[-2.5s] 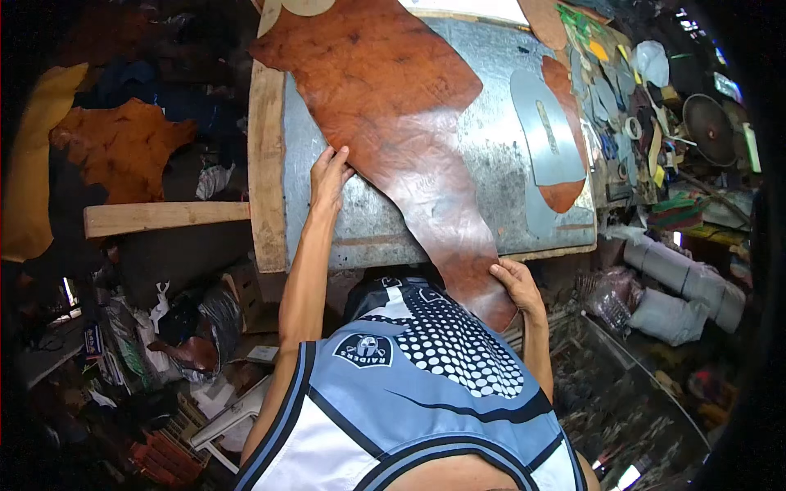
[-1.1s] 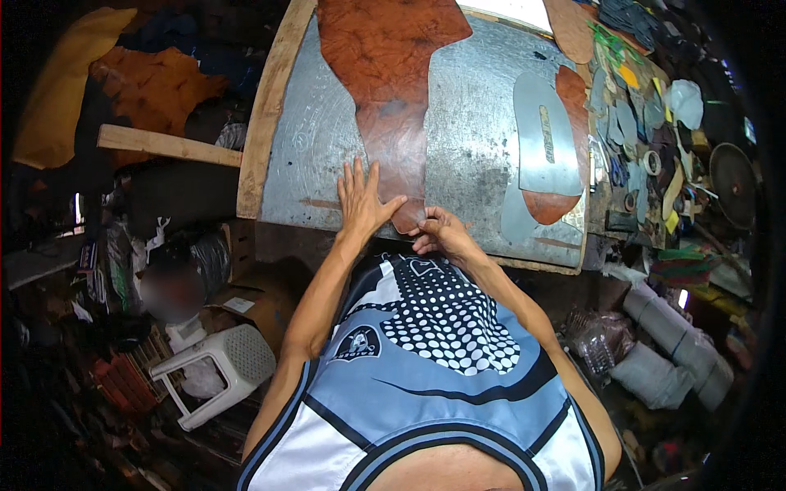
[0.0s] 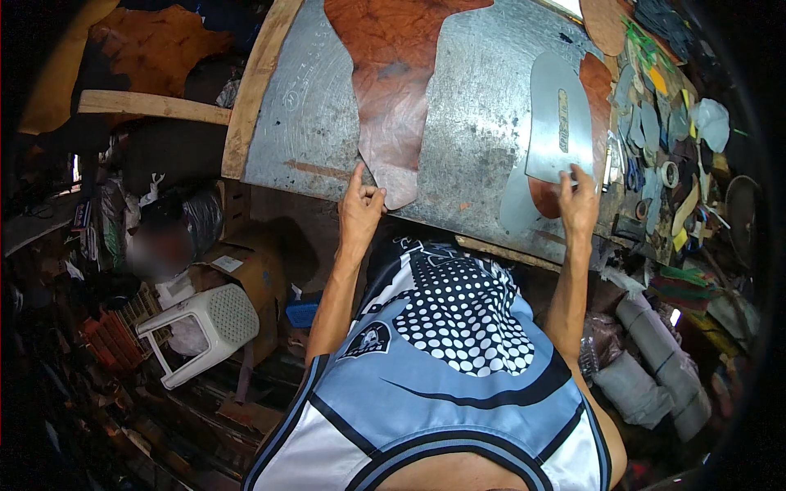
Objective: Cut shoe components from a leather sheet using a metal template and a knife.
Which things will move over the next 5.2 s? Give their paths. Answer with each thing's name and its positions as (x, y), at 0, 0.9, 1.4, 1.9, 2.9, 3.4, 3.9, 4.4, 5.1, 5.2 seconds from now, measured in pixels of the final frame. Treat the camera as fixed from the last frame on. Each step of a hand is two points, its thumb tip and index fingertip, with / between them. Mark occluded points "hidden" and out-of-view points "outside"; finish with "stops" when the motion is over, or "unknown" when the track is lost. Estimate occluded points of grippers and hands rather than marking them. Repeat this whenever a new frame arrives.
large brown leather sheet: (395, 68) (402, 21) (406, 3) (408, 24) (387, 8) (396, 55) stops
rounded metal template: (560, 120) (568, 118) (496, 77) (488, 75) stops
dark-handled cutting knife: hidden (623, 160) (623, 160) (615, 161) (602, 164) (610, 168) (612, 171) (624, 171) (494, 197) (496, 197)
small brown leather scrap: (594, 70) (594, 70) (594, 70) (610, 81) (563, 41) stops
left hand: (382, 192)/(361, 166) (372, 186)/(358, 162) (372, 186)/(358, 162) (375, 184)/(358, 156) (362, 190)/(342, 166) (379, 180)/(363, 162) (378, 178)/(362, 156) (379, 194)/(361, 167) (411, 167)/(401, 133) (410, 143)/(401, 110)
right hand: (561, 173)/(570, 163) (588, 151)/(596, 149) (515, 114)/(513, 104) (609, 89)/(611, 102) (611, 143)/(613, 144) (610, 149)/(614, 145) (611, 155)/(613, 153) (631, 152)/(630, 149) (504, 158)/(496, 162) (511, 155)/(502, 161)

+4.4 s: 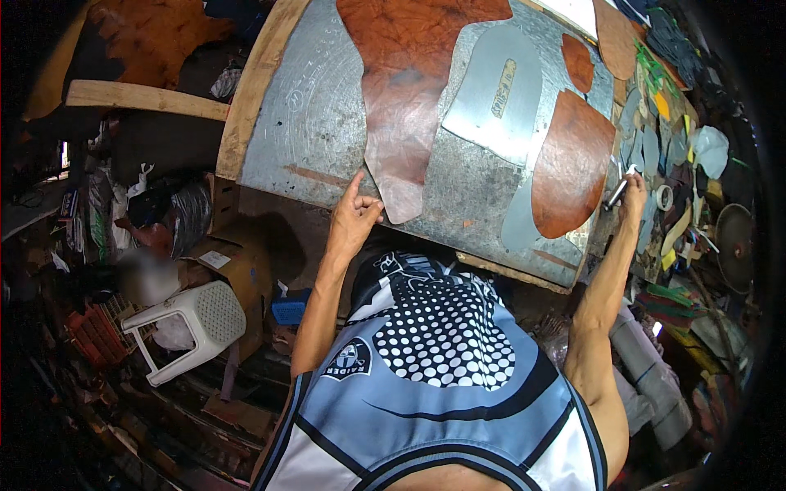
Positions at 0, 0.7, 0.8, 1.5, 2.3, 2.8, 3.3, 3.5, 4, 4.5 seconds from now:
dark-handled cutting knife: (619, 190) (497, 215) (499, 215) (503, 222) (445, 190) (423, 175) (417, 186) (418, 188) (419, 186) (458, 213)
left hand: (381, 204)/(362, 174) (415, 178)/(406, 142) (415, 153)/(407, 117) (422, 53)/(414, 24) (371, 141)/(370, 133) (395, 146)/(404, 148) (394, 150)/(402, 153) (395, 151)/(403, 154) (398, 146)/(407, 150) (399, 148)/(410, 141)
right hand: (627, 173)/(627, 169) (509, 176)/(500, 178) (515, 173)/(506, 177) (521, 181)/(512, 183) (443, 159)/(442, 166) (437, 137)/(424, 152) (436, 142)/(422, 161) (437, 143)/(423, 162) (438, 138)/(425, 156) (471, 157)/(470, 161)

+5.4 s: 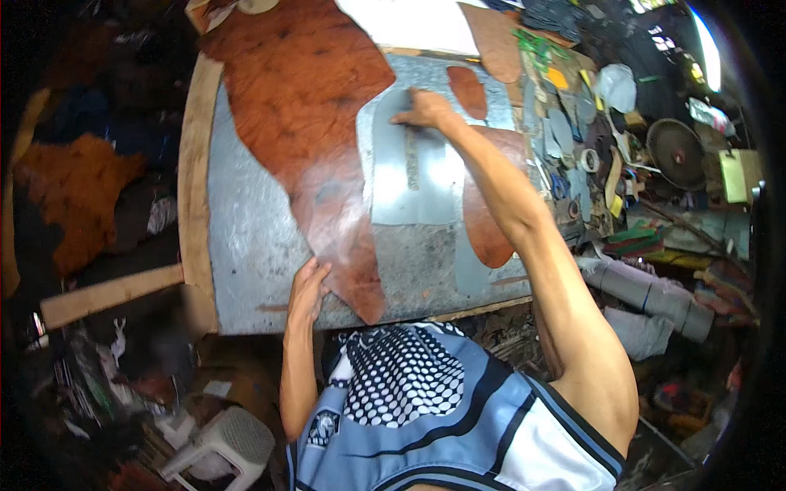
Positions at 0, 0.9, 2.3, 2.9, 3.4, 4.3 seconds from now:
large brown leather sheet: (309, 123) (284, 163) (311, 111) (317, 144) stops
rounded metal template: (411, 160) (409, 188) (317, 213) (316, 217) (323, 227) (324, 224)
dark-handled cutting knife: hidden (495, 146) (391, 264) (388, 300) (395, 302) (398, 293)
left hand: (328, 266)/(332, 254) (306, 306)/(308, 302) (361, 331)/(349, 338) (287, 235)/(259, 215) (292, 235)/(264, 204) (289, 231)/(265, 205)
right hand: (392, 125)/(411, 96) (464, 106)/(461, 105) (380, 260)/(387, 231) (379, 295)/(383, 260) (384, 299)/(394, 264) (389, 290)/(397, 261)

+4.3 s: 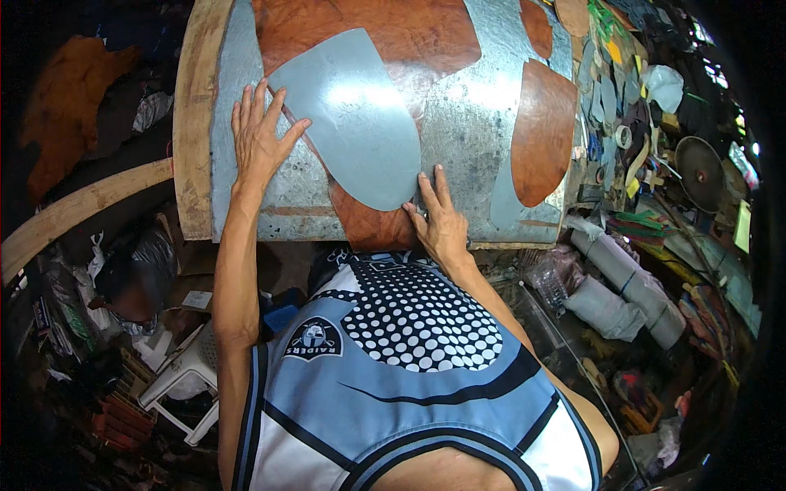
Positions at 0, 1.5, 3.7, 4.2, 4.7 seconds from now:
rounded metal template: (354, 119) (350, 115) (333, 119) stops
dark-handled cutting knife: (419, 211) (422, 209) (303, 91) (322, 130) (343, 161)
left hand: (306, 122)/(281, 90) (312, 127)/(289, 93) (275, 41)/(336, 67) (318, 101)/(320, 94) (331, 118)/(329, 94)
right hand: (409, 207)/(423, 176) (414, 207)/(427, 176) (307, 97)/(302, 85) (334, 136)/(331, 118) (364, 182)/(357, 162)

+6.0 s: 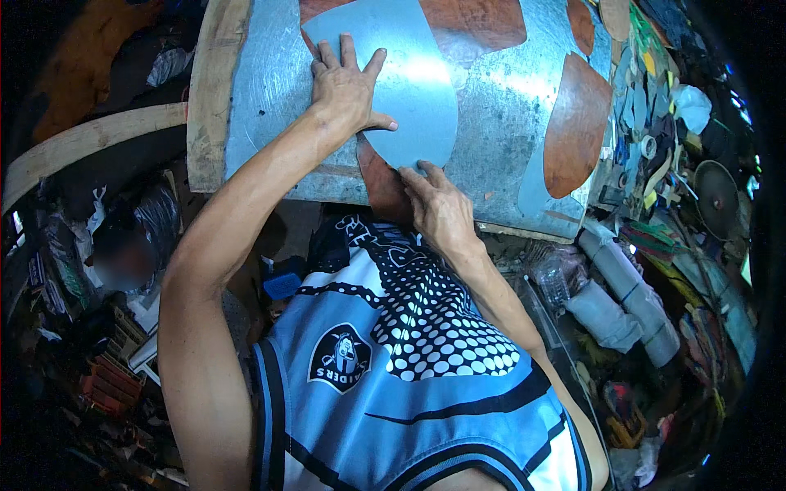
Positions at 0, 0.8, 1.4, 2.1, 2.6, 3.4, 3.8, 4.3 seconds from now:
dark-handled cutting knife: (400, 178) (415, 184) (439, 173) (450, 145) (467, 124) (330, 17) (353, 7) outside
right hand: (417, 192)/(407, 169) (437, 199)/(421, 180) (465, 181)/(445, 172) (479, 155)/(453, 153) (496, 130)/(471, 128) (341, 16)/(325, 13) (363, 8)/(347, 5) outside

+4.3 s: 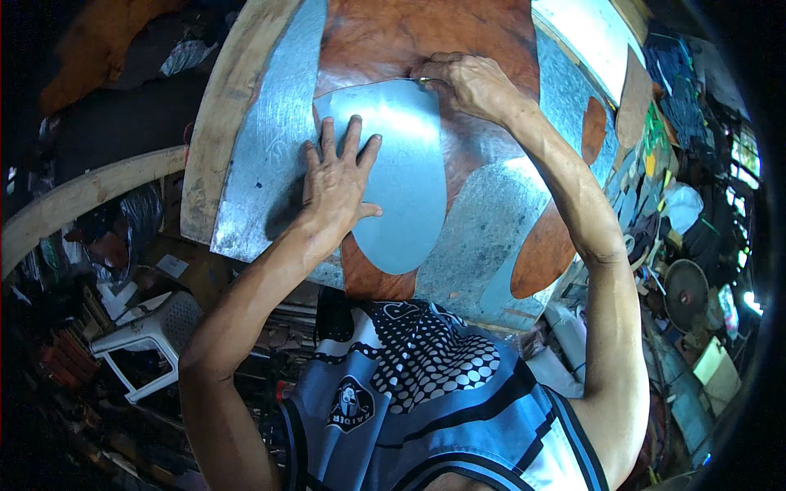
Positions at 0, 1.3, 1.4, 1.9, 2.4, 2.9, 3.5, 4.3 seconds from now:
rounded metal template: (393, 172) (393, 172) (393, 172) (393, 172) (393, 172) (393, 172) (393, 172) (339, 143)
dark-handled cutting knife: (425, 81) (448, 99) (447, 101) (450, 202) (446, 225) (433, 252) (415, 269) (428, 270)
left hand: (376, 210)/(377, 137) (371, 210)/(372, 137) (371, 210)/(373, 136) (370, 206)/(371, 134) (401, 224)/(416, 194) (417, 231)/(421, 191) (424, 227)/(425, 185) (323, 193)/(325, 148)
right hand: (431, 85)/(420, 74) (446, 105)/(447, 89) (441, 109)/(446, 97) (447, 212)/(451, 198) (447, 234)/(452, 221) (432, 257)/(439, 244) (415, 274)/(419, 265) (447, 249)/(445, 233)

